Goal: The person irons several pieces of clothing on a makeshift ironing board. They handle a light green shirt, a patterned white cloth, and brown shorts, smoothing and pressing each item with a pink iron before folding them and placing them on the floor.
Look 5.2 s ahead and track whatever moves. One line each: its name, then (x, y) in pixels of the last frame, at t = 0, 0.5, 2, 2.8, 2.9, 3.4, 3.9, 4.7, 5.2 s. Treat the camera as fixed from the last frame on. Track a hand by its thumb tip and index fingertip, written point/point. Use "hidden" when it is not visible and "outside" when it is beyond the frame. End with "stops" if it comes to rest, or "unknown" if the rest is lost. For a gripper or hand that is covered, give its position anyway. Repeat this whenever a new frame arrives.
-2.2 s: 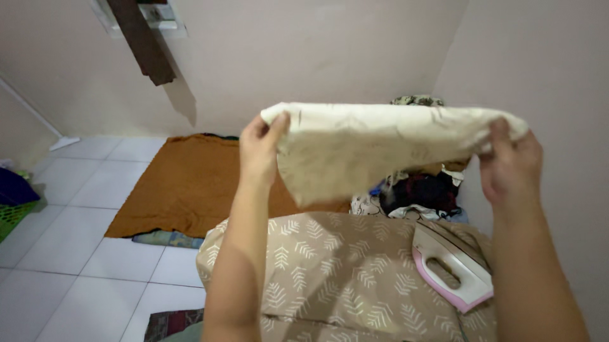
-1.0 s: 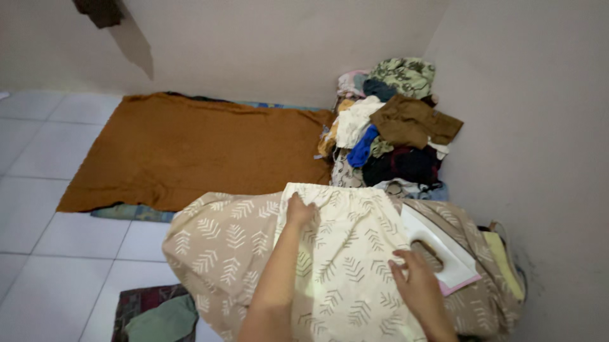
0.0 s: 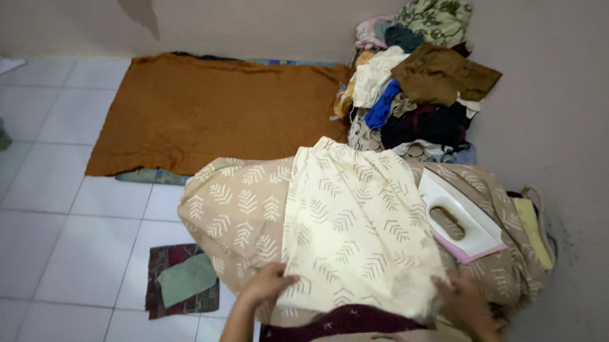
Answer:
cream leaf-patterned cloth: (356, 233) (385, 95) (340, 221) stops
pink and white iron: (457, 220) (457, 220) (457, 199) (356, 197) (356, 195) (371, 270) (395, 191) (328, 250) (325, 235)
left hand: (297, 279)/(295, 278) (278, 64)/(278, 54) (288, 228)/(278, 224) (282, 231)/(278, 236) (282, 230)/(278, 236) (282, 231)/(278, 235) (283, 231)/(279, 235) (238, 251)/(249, 247) (255, 240)/(265, 236)
right hand: (435, 281)/(440, 281) (501, 77)/(515, 50) (456, 197)/(468, 192) (355, 188)/(367, 180) (355, 186)/(365, 177) (372, 271)/(382, 261) (398, 185)/(409, 173) (332, 248)/(338, 236) (329, 233)/(332, 228)

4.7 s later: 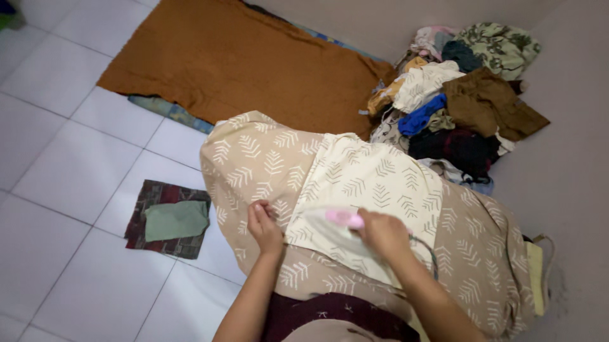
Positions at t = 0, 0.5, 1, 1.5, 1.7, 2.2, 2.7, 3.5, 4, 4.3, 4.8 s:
cream leaf-patterned cloth: (364, 201) (364, 201) (364, 201) (364, 201) (364, 201) (364, 201) (364, 201) (364, 201) (439, 185) (546, 145) (335, 188)
pink and white iron: (352, 231) (356, 215) (416, 239) (423, 199) (389, 244) (356, 186) (397, 180) (501, 254) (500, 260) (503, 261) (493, 258)
left hand: (258, 205)/(268, 205) (283, 199)/(292, 199) (329, 203)/(316, 189) (319, 198)/(307, 185) (301, 197)/(297, 189) (294, 199)/(291, 190) (296, 196)/(291, 190) (390, 272)/(402, 255) (489, 180)/(489, 190) (508, 89)/(538, 108) (269, 163)/(278, 167)
right hand: (353, 230)/(361, 221) (355, 215)/(358, 211) (416, 236)/(423, 236) (423, 196)/(432, 190) (395, 247)/(398, 242) (359, 187)/(370, 179) (399, 181)/(412, 173) (492, 244)/(514, 246) (487, 248)/(508, 247) (492, 249)/(513, 246) (487, 248)/(506, 250)

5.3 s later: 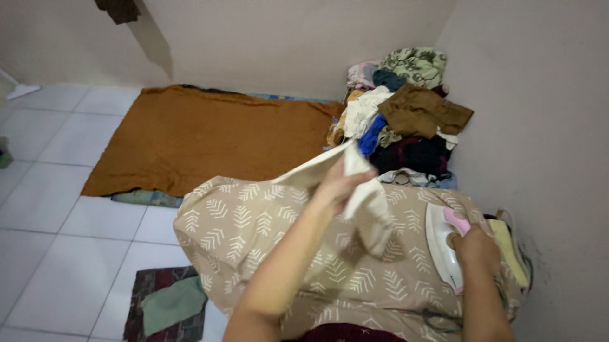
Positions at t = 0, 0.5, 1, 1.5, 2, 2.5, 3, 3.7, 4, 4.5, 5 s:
cream leaf-patterned cloth: (354, 190) (400, 202) (318, 231) (324, 220) (313, 229) (329, 231) (334, 201) (346, 213) (351, 213) (350, 175) (349, 176)
pink and white iron: (449, 243) (454, 267) (436, 234) (443, 237) stops
left hand: (376, 174)/(364, 148) (335, 199)/(323, 158) (240, 252)/(223, 233) (336, 232)/(333, 211) (376, 235)/(377, 226) (265, 243)/(239, 230) (286, 217)/(261, 217) (305, 249)/(281, 228) (305, 257)/(298, 247) (249, 159)/(254, 163) (236, 215)/(240, 201)
right hand: (450, 238)/(470, 233) (454, 230)/(473, 228) (448, 236)/(473, 231) (389, 240)/(406, 230) (395, 260)/(389, 253) (399, 274)/(395, 264) (413, 179)/(405, 176) (450, 212)/(440, 210) (452, 213)/(444, 208) (451, 155)/(445, 153) (450, 216)/(452, 210)

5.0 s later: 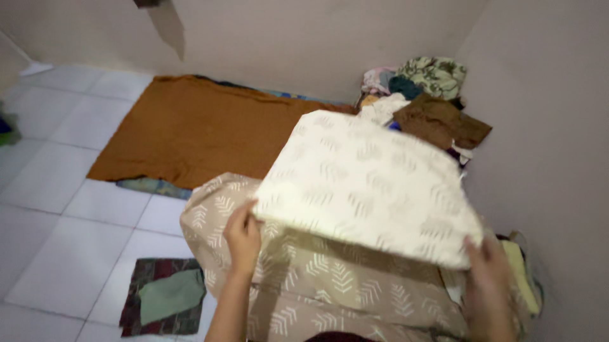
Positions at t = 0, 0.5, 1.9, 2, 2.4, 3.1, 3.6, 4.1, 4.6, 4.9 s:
cream leaf-patterned cloth: (369, 188) (352, 241) stops
pink and white iron: (455, 283) (464, 262) (365, 215) (367, 209) (337, 265) (327, 206) (353, 270) (397, 201) (370, 258) (337, 269)
left hand: (249, 216)/(254, 202) (279, 254)/(277, 241) (284, 248)/(277, 229) (285, 249)/(278, 230) (253, 261)/(245, 242) (208, 280)/(214, 264) (304, 245)/(283, 223) (305, 244)/(284, 223) (278, 243)/(268, 229) (252, 248)/(247, 240)
right hand: (470, 240)/(471, 232) (470, 267)/(491, 259) (362, 210)/(372, 201) (365, 203)/(374, 193) (339, 268)/(340, 258) (325, 206)/(329, 195) (355, 269)/(357, 253) (399, 196)/(411, 184) (375, 259)/(376, 254) (341, 274)/(345, 261)

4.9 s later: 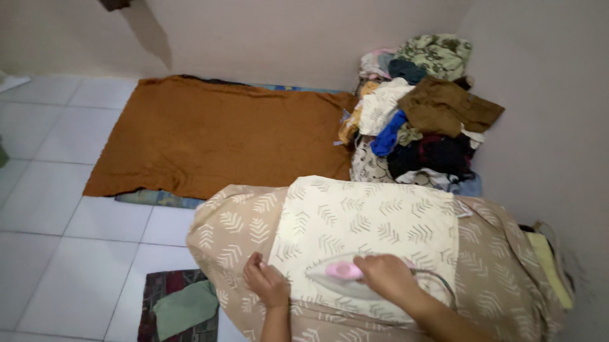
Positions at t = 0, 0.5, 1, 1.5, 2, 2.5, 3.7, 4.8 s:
cream leaf-patterned cloth: (366, 243) (366, 243) (366, 243) (366, 243) (366, 243) (366, 243) (366, 243) (398, 240)
pink and white iron: (354, 277) (321, 195) (368, 278) (422, 211) (368, 291) (328, 216) (540, 271) (531, 292)
left hand: (263, 262)/(257, 254) (266, 259)/(261, 253) (272, 254)/(267, 251) (269, 254)/(263, 251) (265, 255)/(266, 251) (267, 255)/(266, 253) (270, 247)/(264, 247) (381, 277)/(376, 246)
right hand: (359, 282)/(362, 268) (324, 190)/(330, 178) (371, 280)/(372, 265) (415, 202)/(425, 192) (371, 292)/(368, 280) (328, 211)/(332, 203) (503, 259)/(510, 250) (397, 238)/(404, 220)

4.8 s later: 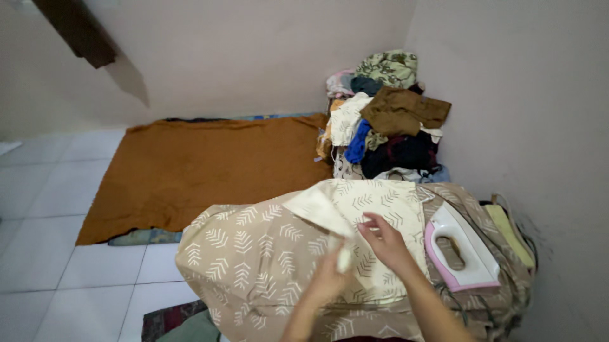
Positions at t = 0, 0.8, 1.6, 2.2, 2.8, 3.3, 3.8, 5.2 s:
cream leaf-patterned cloth: (362, 233) (369, 226) (353, 247) (320, 253) (317, 236) (317, 243) (318, 240) (248, 211)
pink and white iron: (459, 251) (459, 251) (459, 251) (459, 251) (442, 244) (384, 240) (295, 245) (470, 240)
left hand: (350, 268)/(344, 242) (305, 208)/(301, 199) (294, 336)/(300, 322) (264, 244)/(260, 237) (266, 273)/(265, 270) (271, 263)/(272, 266) (266, 264)/(267, 267) (293, 189)/(282, 174)
right hand: (357, 229)/(364, 213) (396, 166)/(399, 160) (468, 281)/(462, 269) (374, 207)/(368, 205) (417, 263)/(431, 249) (401, 235)/(412, 230) (314, 241)/(323, 232) (472, 236)/(496, 239)

